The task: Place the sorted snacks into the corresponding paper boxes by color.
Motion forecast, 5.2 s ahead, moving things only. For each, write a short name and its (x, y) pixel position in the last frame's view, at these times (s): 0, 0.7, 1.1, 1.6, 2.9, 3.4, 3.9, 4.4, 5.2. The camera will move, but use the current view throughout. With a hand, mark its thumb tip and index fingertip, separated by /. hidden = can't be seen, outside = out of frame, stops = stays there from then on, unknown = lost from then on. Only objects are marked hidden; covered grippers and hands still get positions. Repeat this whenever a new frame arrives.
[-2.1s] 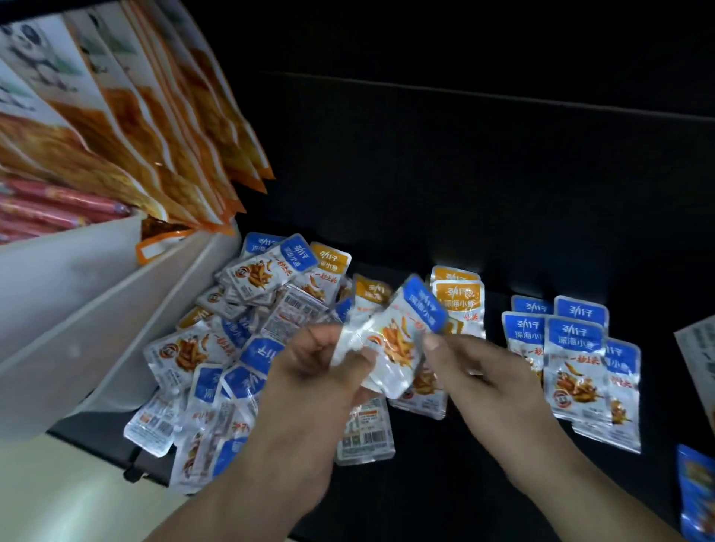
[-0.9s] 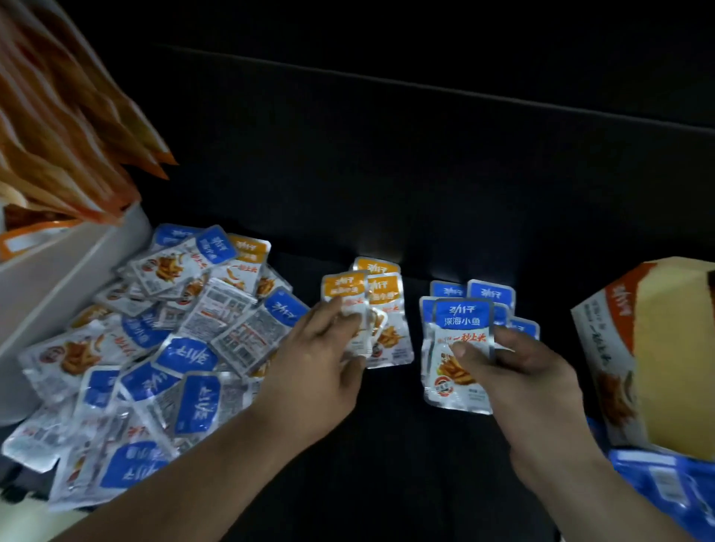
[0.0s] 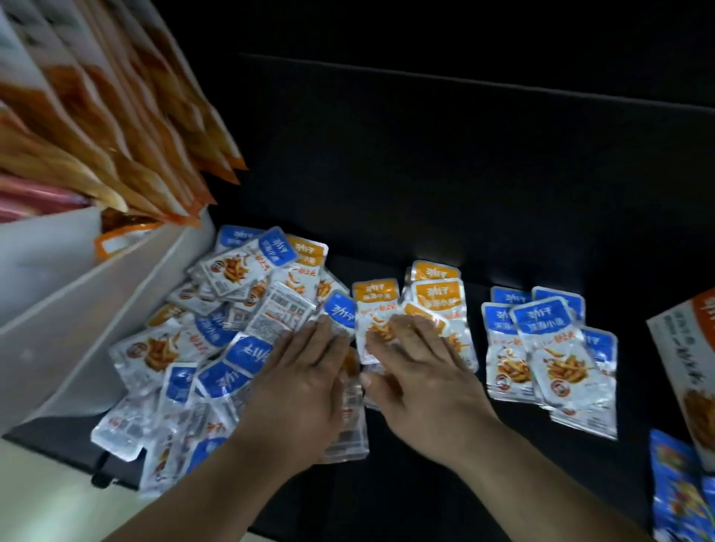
blue-top snack packet: (333, 316) (322, 313) (370, 333) (487, 375) (547, 329) stops
orange-top snack packet: hidden hidden hidden (309, 373) (309, 373) (366, 318) (405, 319) (394, 318) (394, 318)
blue-top snack packet: hidden hidden hidden hidden (333, 406) (333, 406) (314, 392) (337, 374) (553, 417)
left hand: (336, 372)/(340, 339) (297, 339)/(322, 298) (329, 322)/(340, 290) (456, 387)/(466, 357) (320, 435)/(319, 408) (306, 321)/(327, 322) (309, 443)/(302, 387) (338, 355)/(358, 354) (529, 438)/(492, 417)
right hand: (368, 369)/(369, 323) (376, 356)/(385, 303) (427, 351)/(439, 301) (493, 364)/(517, 321) (375, 389)/(381, 344) (397, 340)/(384, 336) (415, 313)/(419, 314) (363, 387)/(354, 386) (526, 392)/(536, 345)

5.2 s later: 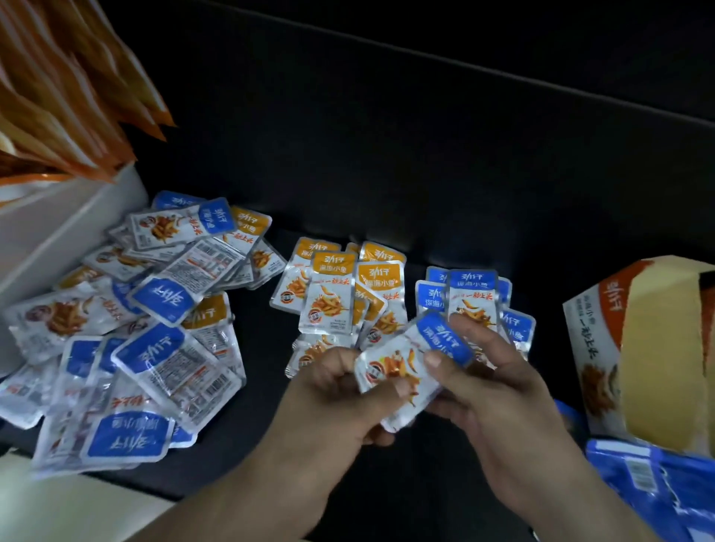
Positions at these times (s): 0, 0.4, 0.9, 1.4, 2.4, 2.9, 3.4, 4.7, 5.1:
blue-top snack packet: (413, 369) (475, 368) (407, 389) stops
orange-top snack packet: (217, 333) (217, 333) (217, 333) (217, 333) (230, 371) (261, 303) (338, 300) (326, 291) (326, 291)
blue-top snack packet: hidden hidden hidden hidden hidden hidden (218, 382) (216, 409) (233, 404)
blue-top snack packet: hidden hidden hidden hidden hidden hidden hidden (171, 398) (119, 389)
blue-top snack packet: hidden hidden hidden hidden hidden hidden hidden (118, 414) (46, 411)
blue-top snack packet: hidden hidden hidden hidden hidden hidden hidden (135, 485) (75, 503)
left hand: (424, 400)/(396, 382) (394, 403)/(397, 376) (270, 430)/(265, 374) (225, 407)/(226, 367) (244, 421)/(205, 382) (214, 333)/(217, 348) (216, 425)/(191, 370) (138, 452)/(98, 395) (74, 423)/(56, 422)
right hand: (430, 359)/(446, 317) (471, 365)/(464, 345) (369, 372)/(376, 341) (387, 390)/(412, 345) (268, 400)/(281, 357) (319, 341)/(310, 318) (338, 291)/(342, 283) (217, 400)/(200, 389) (234, 394)/(230, 383)

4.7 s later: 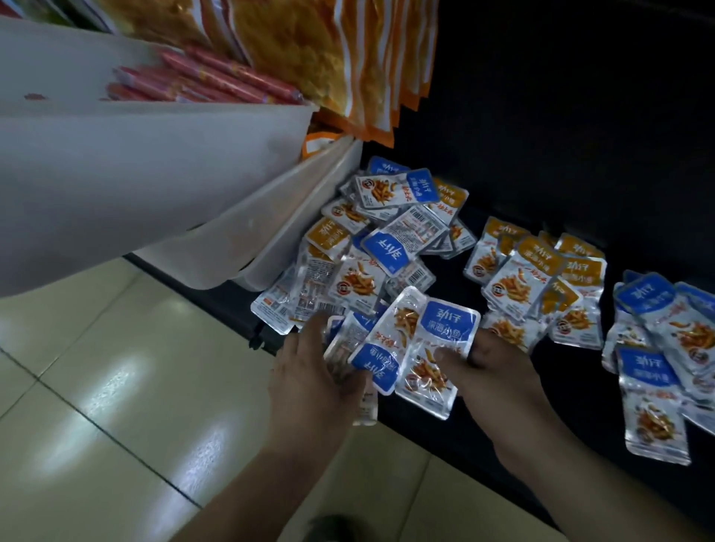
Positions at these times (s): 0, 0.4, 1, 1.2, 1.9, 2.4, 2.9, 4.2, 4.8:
blue-top snack packet: (438, 358) (456, 358) (637, 372) (699, 380) (683, 369) stops
blue-top snack packet: (389, 339) (393, 323) (567, 319) (630, 344) (661, 374) (680, 399) (681, 416) outside outside
blue-top snack packet: (347, 341) (344, 327) (511, 304) (573, 319) (603, 340) (591, 363) (625, 412) (694, 404) (694, 404)
blue-top snack packet: (362, 400) (419, 394) outside outside outside outside outside outside outside
left hand: (362, 374)/(334, 322) (360, 341)/(357, 337) (534, 334)/(533, 322) (595, 351)/(597, 337) (620, 369)/(629, 353) (600, 391)/(608, 367) (619, 402)/(633, 380) (623, 451)/(646, 413) (596, 460)/(617, 434)
right hand: (440, 351)/(432, 338) (465, 350)/(461, 340) (668, 381)/(681, 356) outside (700, 400)/outside (706, 381)/(695, 404) (704, 390)/outside outside/(711, 424) (632, 437)/(642, 415)

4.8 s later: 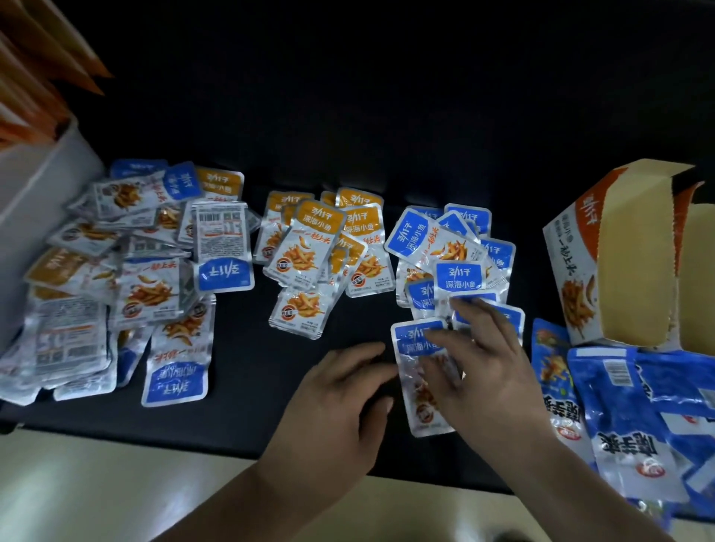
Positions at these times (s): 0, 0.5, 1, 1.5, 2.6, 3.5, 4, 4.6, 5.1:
blue-top snack packet: (425, 374) (398, 373) stops
blue-top snack packet: (222, 246) (222, 246) (222, 246) (217, 258) (211, 283) (219, 261) (312, 275) (328, 266) (355, 313)
orange-top snack packet: hidden (130, 190) (130, 190) (130, 190) (130, 190) (130, 190) (213, 211) (157, 220) (280, 282)
left hand: (386, 400)/(399, 367) (179, 372)/(184, 337) (171, 371)/(167, 335) (231, 301)/(217, 258) (237, 319)/(205, 276) (185, 235)/(190, 255) (237, 257)/(221, 235) (167, 243)/(146, 248) (302, 218)/(287, 217)
right hand: (430, 361)/(434, 337) (299, 364)/(292, 341) (253, 315)/(265, 269) (253, 303)/(258, 265) (246, 302)/(261, 259) (240, 270)/(255, 251) (316, 270)/(308, 249) (329, 271)/(342, 230) (354, 275)/(345, 264)

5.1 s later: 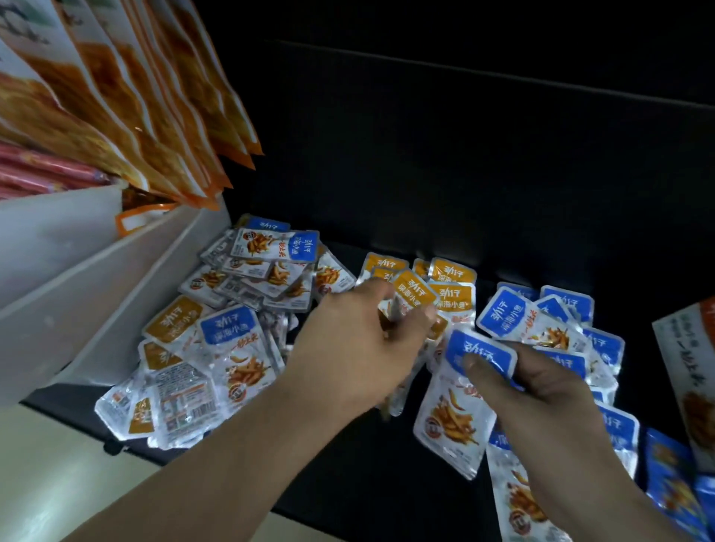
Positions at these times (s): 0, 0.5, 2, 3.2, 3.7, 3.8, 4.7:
blue-top snack packet: (464, 400) (497, 420) (601, 480) stops
orange-top snack packet: (404, 363) (428, 356) (407, 409) (395, 379) stops
blue-top snack packet: (239, 355) (239, 355) (239, 355) (246, 356) (387, 353) (390, 354) (428, 350)
orange-top snack packet: (182, 330) (182, 330) (182, 330) (182, 330) (231, 341) (238, 350) (367, 386)
left hand: (427, 301)/(400, 291) (445, 409)/(439, 387) (378, 399)/(396, 365) (262, 408)/(261, 394) (235, 393)/(227, 333) (222, 381)/(230, 335) (334, 387)/(359, 355)
right hand: (464, 359)/(459, 349) (511, 385)/(510, 370) (395, 356)/(400, 329) (336, 389)/(345, 374) (392, 340)/(413, 317) (397, 339)/(420, 324) (432, 342)/(442, 338)

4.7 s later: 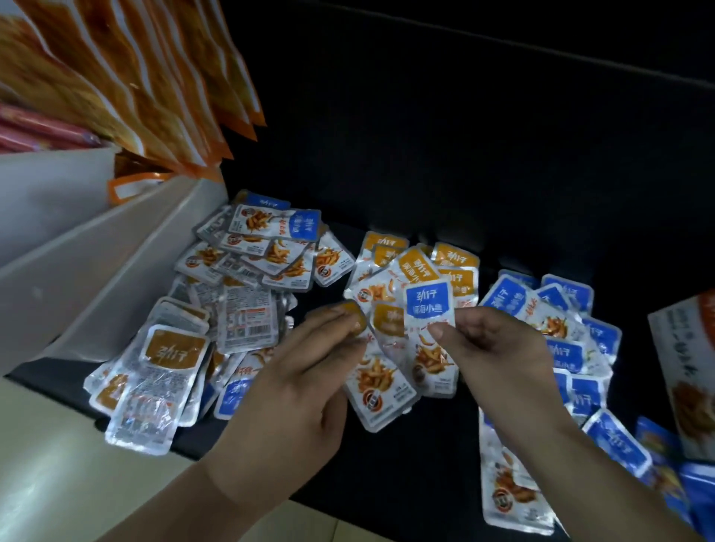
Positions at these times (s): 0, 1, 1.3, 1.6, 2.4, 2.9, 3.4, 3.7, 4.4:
blue-top snack packet: (430, 335) (574, 403) (570, 402) (563, 406) (537, 404) stops
orange-top snack packet: (369, 369) (395, 332) stops
blue-top snack packet: (241, 382) (241, 382) (241, 382) (241, 382) (241, 382) (241, 382) (241, 382) (265, 379) (345, 379)
left hand: (335, 370)/(361, 339) (519, 521)/(544, 464) (525, 510)/(541, 459) (490, 512)/(499, 467) (488, 518)/(504, 460) (279, 468)/(283, 411) (260, 444)/(255, 388) (271, 403)/(264, 389) (287, 333)/(274, 295)
right hand: (434, 327)/(444, 323) (598, 425)/(604, 405) (573, 452)/(590, 405) (541, 462)/(555, 418) (589, 483)/(595, 429) (362, 418)/(372, 375) (287, 409)/(307, 348) (292, 406)/(312, 345) (364, 366)/(365, 353)

